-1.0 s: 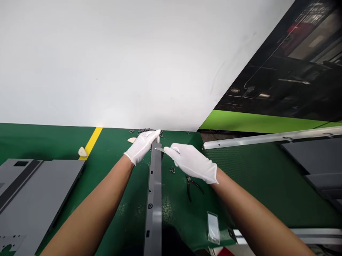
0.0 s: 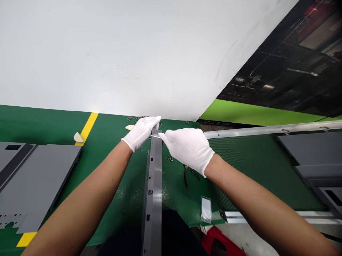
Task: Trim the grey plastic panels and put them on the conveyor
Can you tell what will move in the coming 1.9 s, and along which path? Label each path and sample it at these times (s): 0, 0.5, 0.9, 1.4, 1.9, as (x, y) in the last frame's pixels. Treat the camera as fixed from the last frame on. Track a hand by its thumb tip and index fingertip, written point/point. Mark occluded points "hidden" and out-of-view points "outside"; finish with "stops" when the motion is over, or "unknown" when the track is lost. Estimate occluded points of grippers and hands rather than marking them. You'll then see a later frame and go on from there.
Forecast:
right hand: (161, 135)/(172, 143) (162, 136)/(173, 144) (162, 137)/(173, 145) (165, 137)/(174, 146) (163, 137)/(171, 151)

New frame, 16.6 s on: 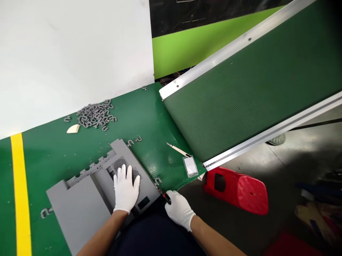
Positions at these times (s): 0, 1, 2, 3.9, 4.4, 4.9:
red and black cutting pliers: (166, 197) (165, 196) hidden (161, 185) (167, 184) (152, 165)
grey hook-shaped plastic offcut: (158, 182) (158, 182) (158, 182) (158, 180) (158, 167) (100, 129)
left hand: (137, 177)/(130, 167) (138, 180)/(132, 169) (137, 181)/(132, 170) (163, 175)/(156, 180) (159, 161)/(155, 169) (108, 127)/(105, 126)
right hand: (169, 205)/(167, 201) (165, 198)/(163, 199) unknown

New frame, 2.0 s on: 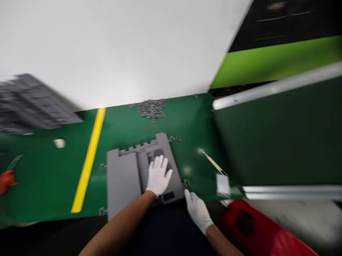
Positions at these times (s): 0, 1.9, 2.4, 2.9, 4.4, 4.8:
red and black cutting pliers: hidden (188, 185) (195, 188) (187, 163) (172, 145) (172, 145)
grey plastic panel with two round vents: (142, 178) (145, 171) (148, 168) (148, 168) (148, 160) (147, 160)
grey hook-shaped plastic offcut: (186, 183) (187, 179) (193, 167) (156, 118) hidden hidden
left hand: (171, 171)/(168, 160) (194, 177)/(185, 178) (197, 162)/(190, 168) (163, 118)/(159, 116) (176, 136)/(173, 139) (176, 136)/(173, 139)

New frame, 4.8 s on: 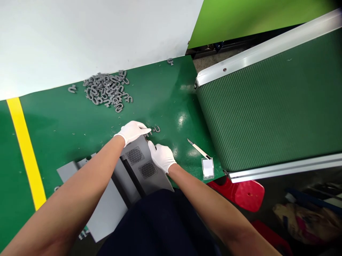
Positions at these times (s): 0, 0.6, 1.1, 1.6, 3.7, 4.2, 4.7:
red and black cutting pliers: (149, 141) (148, 138) (149, 137) (149, 137) (143, 249) (151, 232) (158, 216)
grey plastic panel with two round vents: (115, 183) (115, 185) (115, 186) (115, 187) hidden hidden (57, 229)
right hand: (150, 143)/(153, 152) (146, 139)/(150, 148) (146, 139)/(151, 148) (147, 138)/(152, 148) (143, 238)/(141, 254) unknown

